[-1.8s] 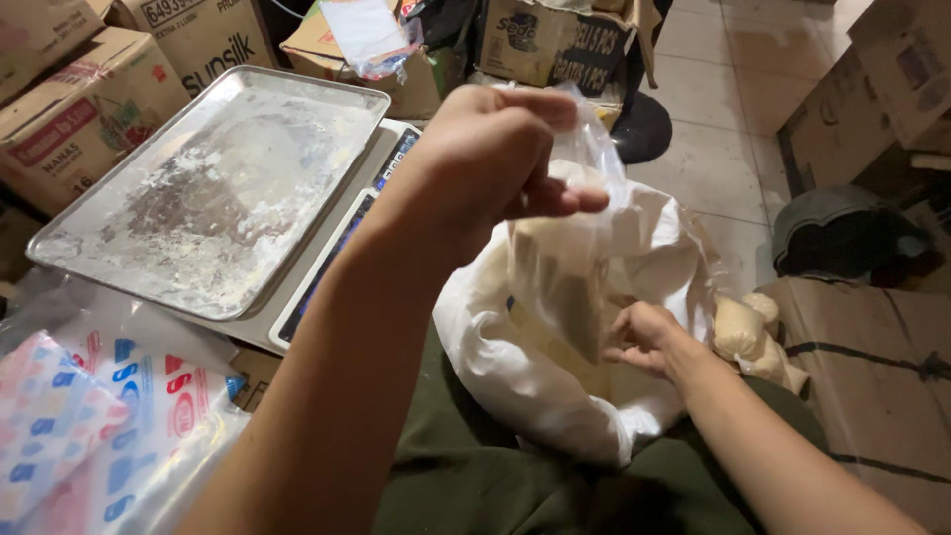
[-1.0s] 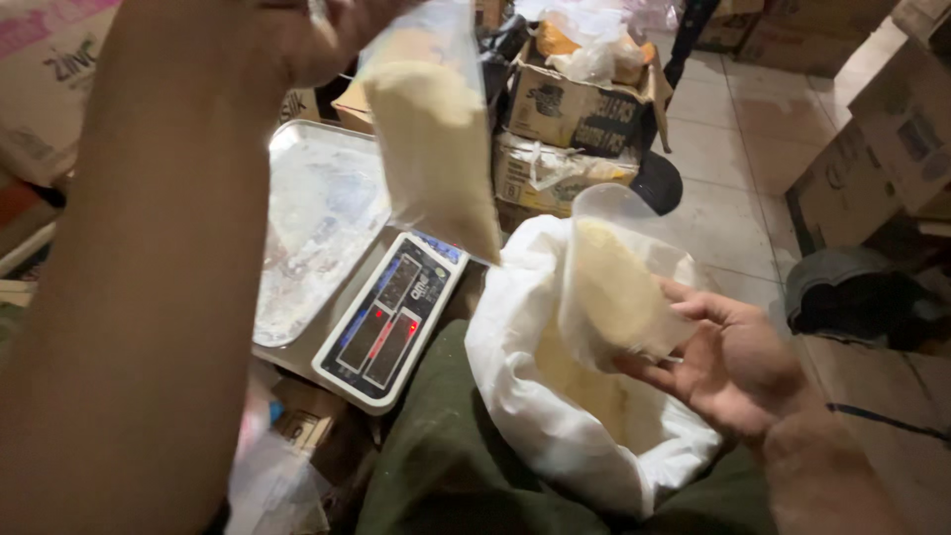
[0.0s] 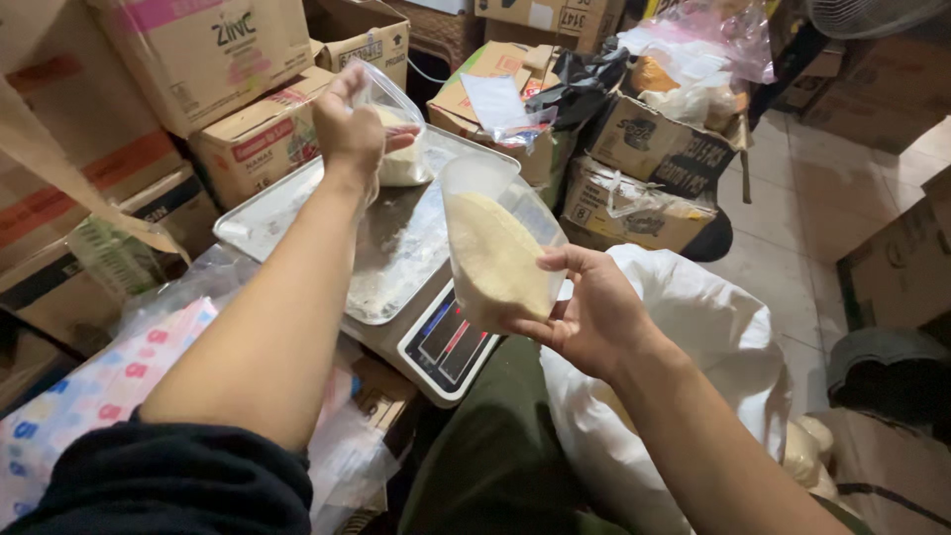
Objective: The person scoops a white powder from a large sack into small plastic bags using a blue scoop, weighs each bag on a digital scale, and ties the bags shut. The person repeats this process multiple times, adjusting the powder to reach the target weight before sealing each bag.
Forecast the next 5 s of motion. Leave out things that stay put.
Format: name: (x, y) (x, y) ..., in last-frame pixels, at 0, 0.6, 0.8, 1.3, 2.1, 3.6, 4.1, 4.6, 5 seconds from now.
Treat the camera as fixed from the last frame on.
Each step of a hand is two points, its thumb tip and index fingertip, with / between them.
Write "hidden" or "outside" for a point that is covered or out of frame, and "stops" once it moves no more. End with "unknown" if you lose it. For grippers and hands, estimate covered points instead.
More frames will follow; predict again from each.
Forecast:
small clear plastic bag of powder: (397, 134) (390, 198) (389, 208) (382, 224) (392, 248) (363, 197) (373, 207) (387, 205) (398, 214)
translucent plastic scoop: (499, 245) (528, 256) (543, 254) (545, 237) (543, 232) (430, 226) (453, 238) (496, 242) (524, 237)
left hand: (365, 114)/(362, 68) (396, 240)/(377, 208) (401, 266)/(380, 234) (350, 272)/(351, 251) (409, 228)/(411, 217) (398, 268)/(354, 225) (401, 262)/(348, 225) (387, 221)/(336, 195) (380, 209)/(340, 189)
right hand: (545, 256)/(527, 253) (568, 269)/(554, 275) (584, 268)/(570, 272) (589, 243)/(597, 235) (588, 229)/(606, 232) (433, 219)/(473, 156) (470, 217)/(507, 186) (526, 213)/(544, 226) (560, 219)/(580, 236)

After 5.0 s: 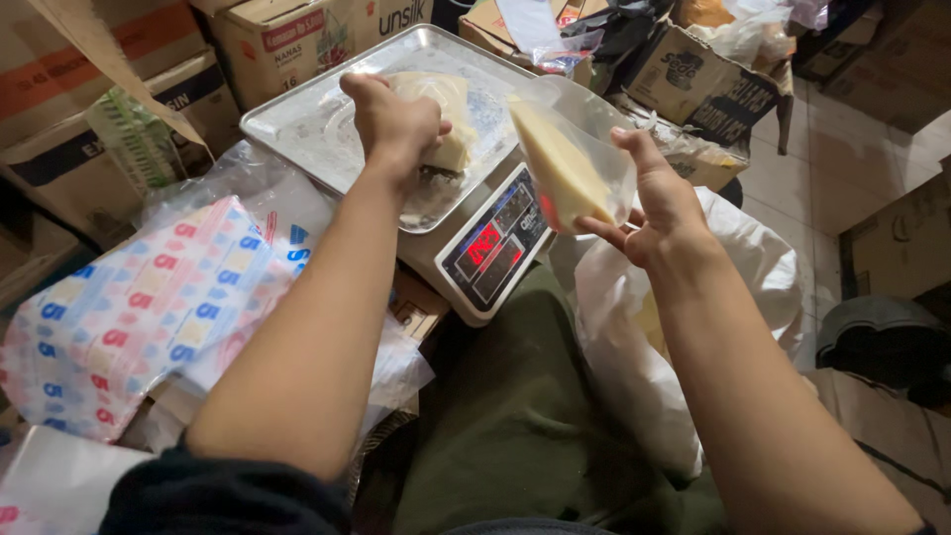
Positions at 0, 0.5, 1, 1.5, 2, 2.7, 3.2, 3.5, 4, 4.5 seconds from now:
small clear plastic bag of powder: (444, 119) (430, 133) (433, 132) (430, 104) (424, 114) (432, 179) (439, 138) (431, 137) (415, 121) (410, 117)
translucent plastic scoop: (574, 155) (597, 147) (661, 143) (673, 150) (659, 160) (605, 178) (616, 164) (588, 165) (502, 152) (480, 137)
left hand: (427, 112)/(386, 85) (422, 171)/(378, 144) (421, 191)/(374, 144) (469, 173)/(485, 148) (483, 176)/(480, 169) (464, 161)/(477, 176) (420, 129)/(408, 96) (401, 165)/(385, 132) (419, 183)/(380, 151) (412, 193)/(383, 154)
right hand: (620, 133)/(627, 162) (650, 129)/(649, 160) (718, 133)/(717, 169) (734, 145)/(724, 161) (724, 152)/(712, 173) (664, 168)/(660, 191) (675, 154)/(684, 158) (640, 141)/(641, 131) (511, 137)/(563, 81) (493, 130)/(548, 67)

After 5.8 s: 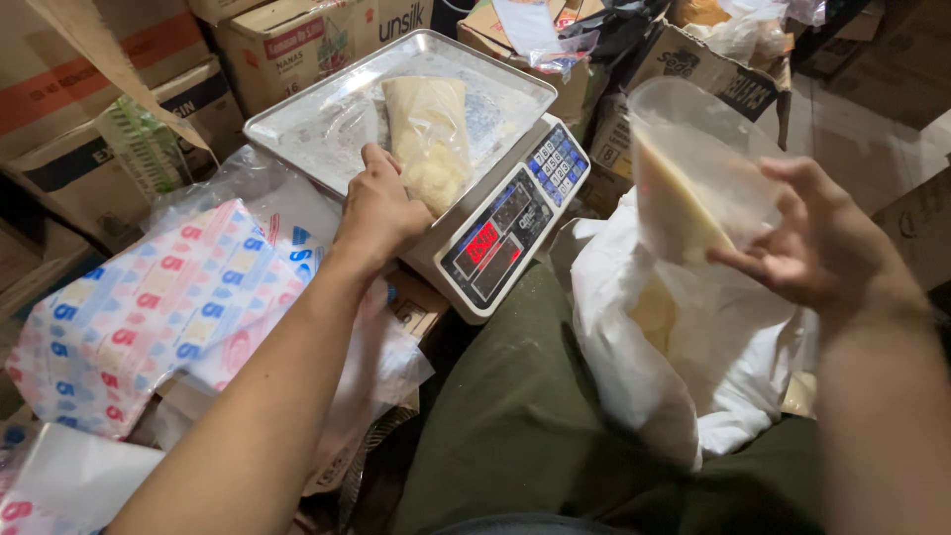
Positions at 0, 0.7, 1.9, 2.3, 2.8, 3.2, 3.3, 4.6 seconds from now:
small clear plastic bag of powder: (428, 141) (428, 146) (427, 148) (424, 150) (425, 149) (425, 148) (427, 148) (485, 53)
translucent plastic scoop: (701, 174) (692, 344) hidden hidden hidden hidden hidden hidden
left hand: (419, 205)/(387, 161) (419, 202)/(387, 161) (427, 207)/(389, 173) (419, 204)/(385, 175) (418, 205)/(398, 208) (415, 193)/(403, 202) (415, 188)/(408, 195) outside
right hand: (765, 163)/(746, 177) (675, 377)/(667, 354) (637, 398)/(633, 383) (686, 382)/(694, 365) (531, 181)/(516, 166) (468, 181)/(485, 168) (461, 177)/(469, 182) outside

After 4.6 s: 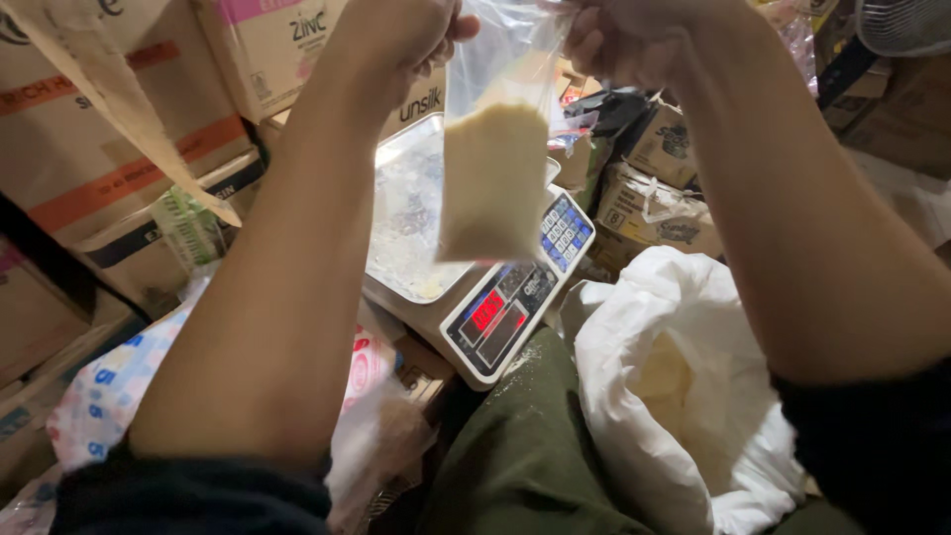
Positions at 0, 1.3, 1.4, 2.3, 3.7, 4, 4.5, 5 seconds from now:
small clear plastic bag of powder: (495, 141) (451, 201) stops
left hand: outside/(450, 18) (442, 248)/(416, 245) (446, 260)/(417, 257) (555, 277)/(559, 247) (651, 471)/(639, 454) (649, 480)/(636, 467) (650, 470)/(639, 465) (650, 469)/(640, 467)
right hand: outside (501, 235)/(495, 217) (495, 243)/(489, 223) (676, 427)/(662, 421) (611, 408)/(611, 404) (587, 405)/(587, 401) (603, 405)/(610, 400) (629, 384)/(633, 396)

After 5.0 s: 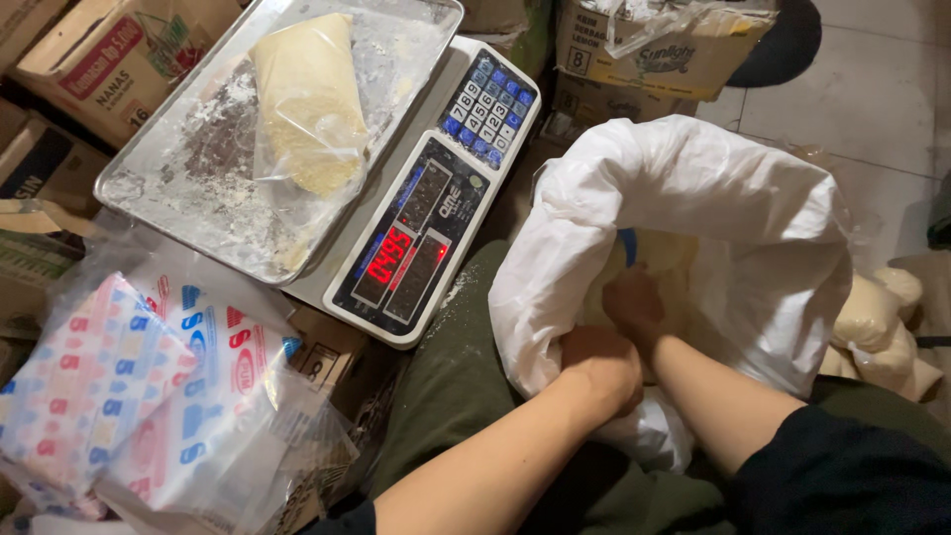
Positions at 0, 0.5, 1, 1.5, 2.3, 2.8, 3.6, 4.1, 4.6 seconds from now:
blue plastic spoon: (629, 247) (631, 269) (677, 300) (764, 274) (283, 273) (200, 205) (329, 193) (666, 235) (690, 305)
left hand: (623, 386)/(614, 381) (622, 383)/(611, 378) (635, 380)/(626, 376) (647, 346)/(638, 341) (239, 212)/(200, 185) (237, 165)/(220, 144) (244, 185)/(228, 143) (576, 228)/(585, 193) (664, 322)/(674, 286)
right hand: (612, 272)/(618, 283) (624, 290)/(627, 306) (710, 338)/(693, 342) (894, 341)/(866, 337) (407, 245)/(415, 265) (326, 145)/(353, 151) (504, 178)/(489, 172) (781, 264)/(746, 254) (738, 362)/(730, 370)

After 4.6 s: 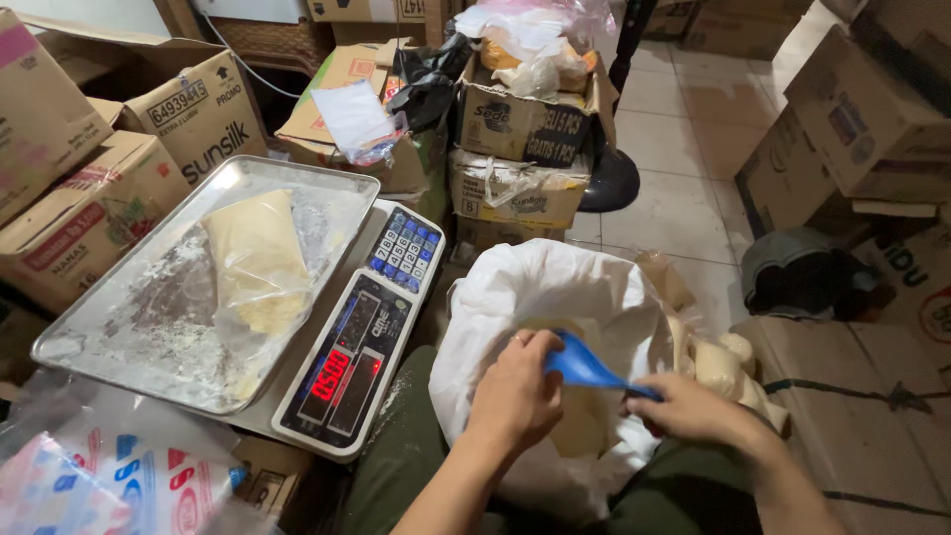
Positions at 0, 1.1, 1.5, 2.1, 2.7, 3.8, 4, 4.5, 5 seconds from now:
small clear plastic bag of powder: (260, 265) (260, 265) (260, 265) (249, 275) (248, 270) (387, 307) (418, 313) (439, 320) (438, 290)
blue plastic spoon: (587, 369) (585, 488) (585, 488) (585, 488) (585, 488) (585, 488) (585, 488) (585, 488) hidden
left hand: (556, 375)/(558, 348) (451, 336)/(462, 314) (290, 339)/(279, 312) (213, 348)/(191, 339) (196, 328)/(199, 319) (263, 228)/(279, 219) (317, 257)/(328, 248) (346, 263)/(356, 255) (352, 267)/(366, 260)
right hand: (631, 407)/(630, 416) (486, 306)/(504, 353) (327, 328)/(336, 300) (301, 318)/(301, 296) (314, 291)/(311, 281) (404, 233)/(413, 216) (442, 257)/(448, 237) (497, 257)/(496, 234) (417, 336)/(409, 286)

